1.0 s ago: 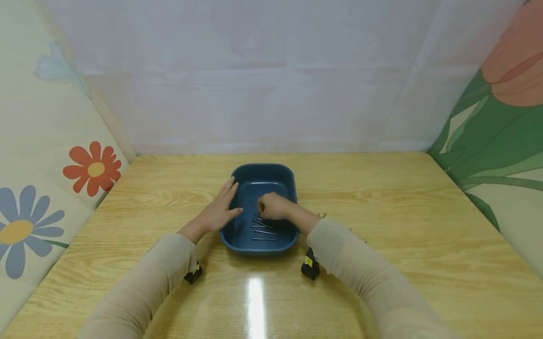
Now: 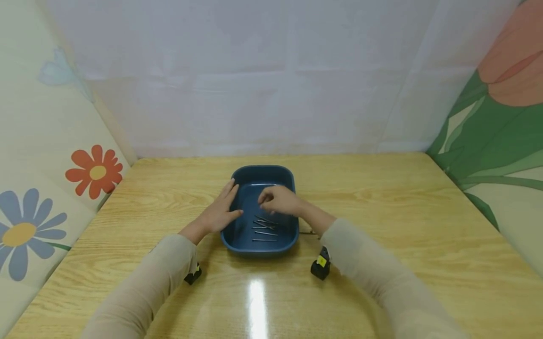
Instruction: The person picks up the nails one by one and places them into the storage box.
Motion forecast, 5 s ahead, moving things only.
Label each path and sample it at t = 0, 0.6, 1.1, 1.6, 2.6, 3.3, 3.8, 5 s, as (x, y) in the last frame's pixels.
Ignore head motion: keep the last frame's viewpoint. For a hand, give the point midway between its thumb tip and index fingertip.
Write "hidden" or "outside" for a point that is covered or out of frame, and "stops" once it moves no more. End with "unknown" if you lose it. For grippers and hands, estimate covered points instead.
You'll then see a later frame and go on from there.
dark metal nail: hidden hidden (338, 228) (338, 228) (338, 228) (338, 228) (335, 228) (331, 216)
right hand: (263, 207) (280, 199) (294, 199) (311, 205) (339, 221) (341, 226) (343, 230) (335, 218)

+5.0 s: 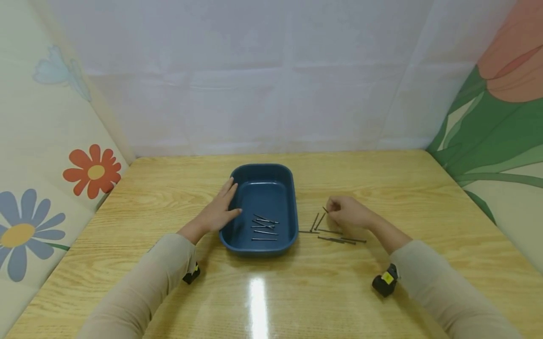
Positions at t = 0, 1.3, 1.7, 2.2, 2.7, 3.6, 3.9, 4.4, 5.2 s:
dark metal nail: (329, 214) (300, 199) (293, 200) (287, 197) (275, 198) (258, 204) (259, 211) (260, 212) (263, 214)
right hand: (333, 216) (303, 200) (296, 200) (289, 198) (278, 198) (265, 207) (265, 211) (266, 212) (259, 212)

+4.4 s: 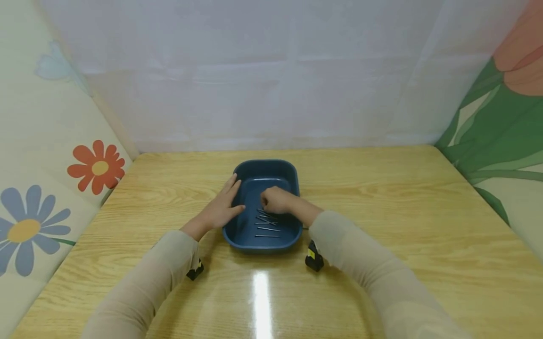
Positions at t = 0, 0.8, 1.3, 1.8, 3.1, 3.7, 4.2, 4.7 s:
right hand: (270, 209) (263, 210) (268, 208) (280, 205) (306, 208) (322, 218) (333, 224) (345, 228)

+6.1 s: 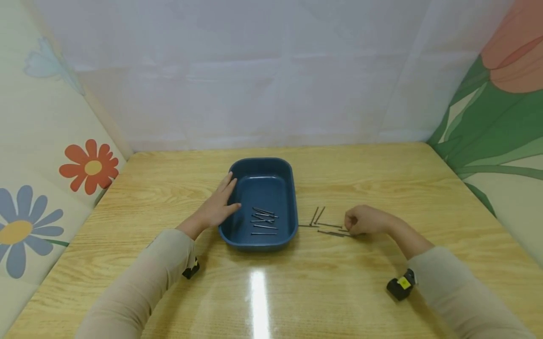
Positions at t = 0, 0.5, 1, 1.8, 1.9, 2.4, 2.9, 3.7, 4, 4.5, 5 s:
dark metal nail: (350, 233) (349, 228) (347, 222) (335, 213) (333, 212) (328, 209) (310, 202) (293, 199) (280, 198) (267, 197) (258, 198)
right hand: (356, 232) (356, 232) (355, 227) (342, 217) (340, 215) (332, 212) (314, 204) (295, 200) (283, 198) (270, 198) (263, 198)

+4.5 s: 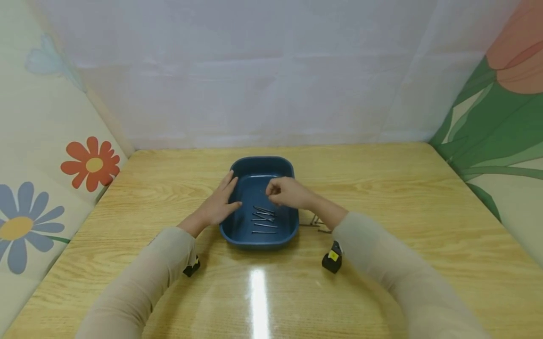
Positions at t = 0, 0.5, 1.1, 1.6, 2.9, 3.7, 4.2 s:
dark metal nail: (269, 197) (260, 197) (259, 203) (261, 205) (266, 206) stops
right hand: (272, 198) (264, 197) (263, 205) (266, 206) (263, 201) (275, 198) (290, 196)

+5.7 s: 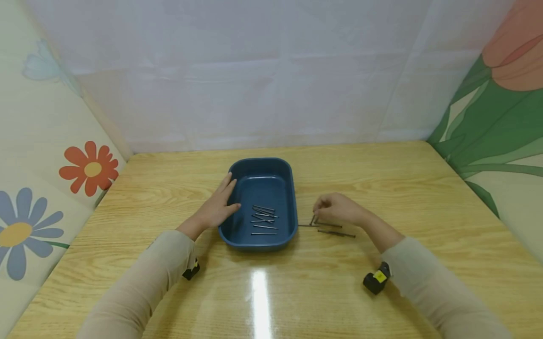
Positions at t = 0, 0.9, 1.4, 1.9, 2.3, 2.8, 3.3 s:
dark metal nail: (329, 224) (329, 224) (329, 224) (327, 224) (327, 222) (323, 217) (319, 214)
right hand: (321, 214) (329, 222) (332, 225) (332, 226) (332, 223) (326, 218) (323, 212)

